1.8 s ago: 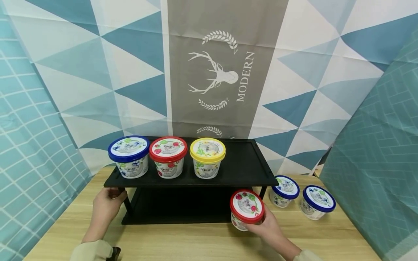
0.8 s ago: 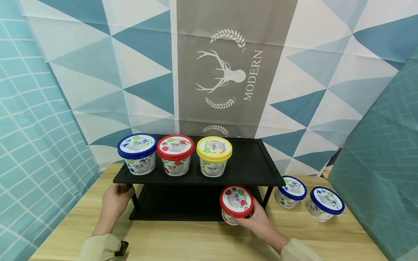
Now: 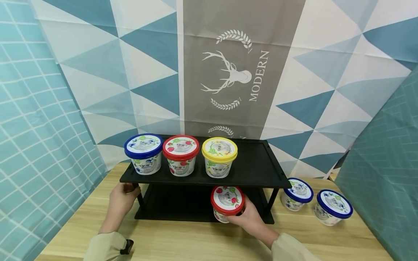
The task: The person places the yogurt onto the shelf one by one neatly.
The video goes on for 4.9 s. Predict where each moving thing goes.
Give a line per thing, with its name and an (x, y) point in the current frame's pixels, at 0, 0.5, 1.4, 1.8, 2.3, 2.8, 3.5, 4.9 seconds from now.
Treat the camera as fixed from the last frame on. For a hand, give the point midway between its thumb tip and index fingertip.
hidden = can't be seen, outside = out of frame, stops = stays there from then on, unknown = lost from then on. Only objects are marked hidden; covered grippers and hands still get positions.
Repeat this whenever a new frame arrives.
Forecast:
red-lidded yogurt cup: (227, 204) (218, 202) (200, 199) (195, 198) (187, 198) (177, 198) (165, 197) (157, 196)
right hand: (225, 203) (216, 200) (197, 196) (192, 195) (184, 194) (175, 195) (162, 194) (154, 193)

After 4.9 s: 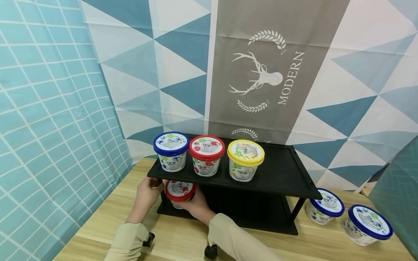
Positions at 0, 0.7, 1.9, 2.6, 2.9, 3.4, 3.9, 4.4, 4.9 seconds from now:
right hand: (176, 190) (174, 190) (193, 192) (219, 196) (236, 199) (271, 204) (302, 215) (366, 237) (369, 234)

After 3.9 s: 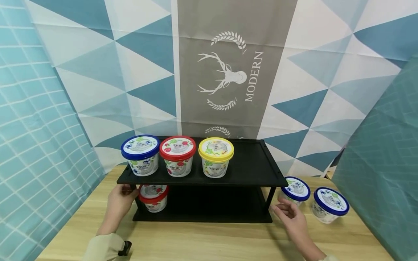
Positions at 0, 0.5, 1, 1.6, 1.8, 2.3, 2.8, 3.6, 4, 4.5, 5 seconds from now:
blue-lidded yogurt cup: (329, 205) (329, 205) (329, 205) (329, 204) (329, 205) (333, 210) (333, 212) (313, 212) (305, 212) (291, 213) (279, 211)
right hand: (275, 204) (330, 216) (332, 213) (331, 208) (332, 209) (336, 212) (334, 217) (314, 216) (307, 216) (293, 216) unknown

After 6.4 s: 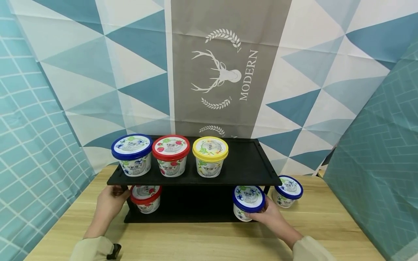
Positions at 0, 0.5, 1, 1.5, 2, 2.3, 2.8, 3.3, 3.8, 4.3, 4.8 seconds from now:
blue-lidded yogurt cup: (248, 203) (241, 201) (232, 200) (223, 199) (216, 198) (210, 199) (202, 199) (193, 199) (186, 198) (179, 199) (178, 199)
right hand: (247, 204) (240, 200) (231, 198) (222, 197) (214, 196) (209, 195) (200, 197) (191, 197) (184, 195) (177, 196) (176, 197)

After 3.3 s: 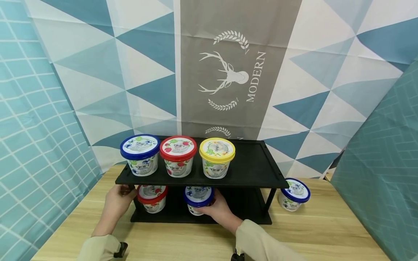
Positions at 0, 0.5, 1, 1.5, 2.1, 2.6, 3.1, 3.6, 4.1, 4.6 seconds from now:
blue-lidded yogurt cup: (199, 199) (192, 199) (185, 199) stops
right hand: (197, 198) (189, 196) (183, 197) (182, 197) (188, 198) (207, 197) (231, 199) (291, 203) (308, 204) (297, 198)

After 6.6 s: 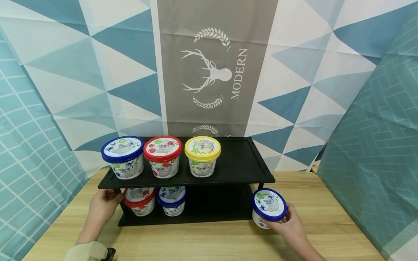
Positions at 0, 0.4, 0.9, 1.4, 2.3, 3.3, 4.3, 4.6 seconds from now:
blue-lidded yogurt cup: (268, 208) (257, 207) (250, 204) (240, 201) (232, 200) (226, 200) (222, 199) (220, 199)
right hand: (270, 212) (259, 210) (251, 207) (241, 202) (231, 200) (226, 200) (221, 199) (220, 198)

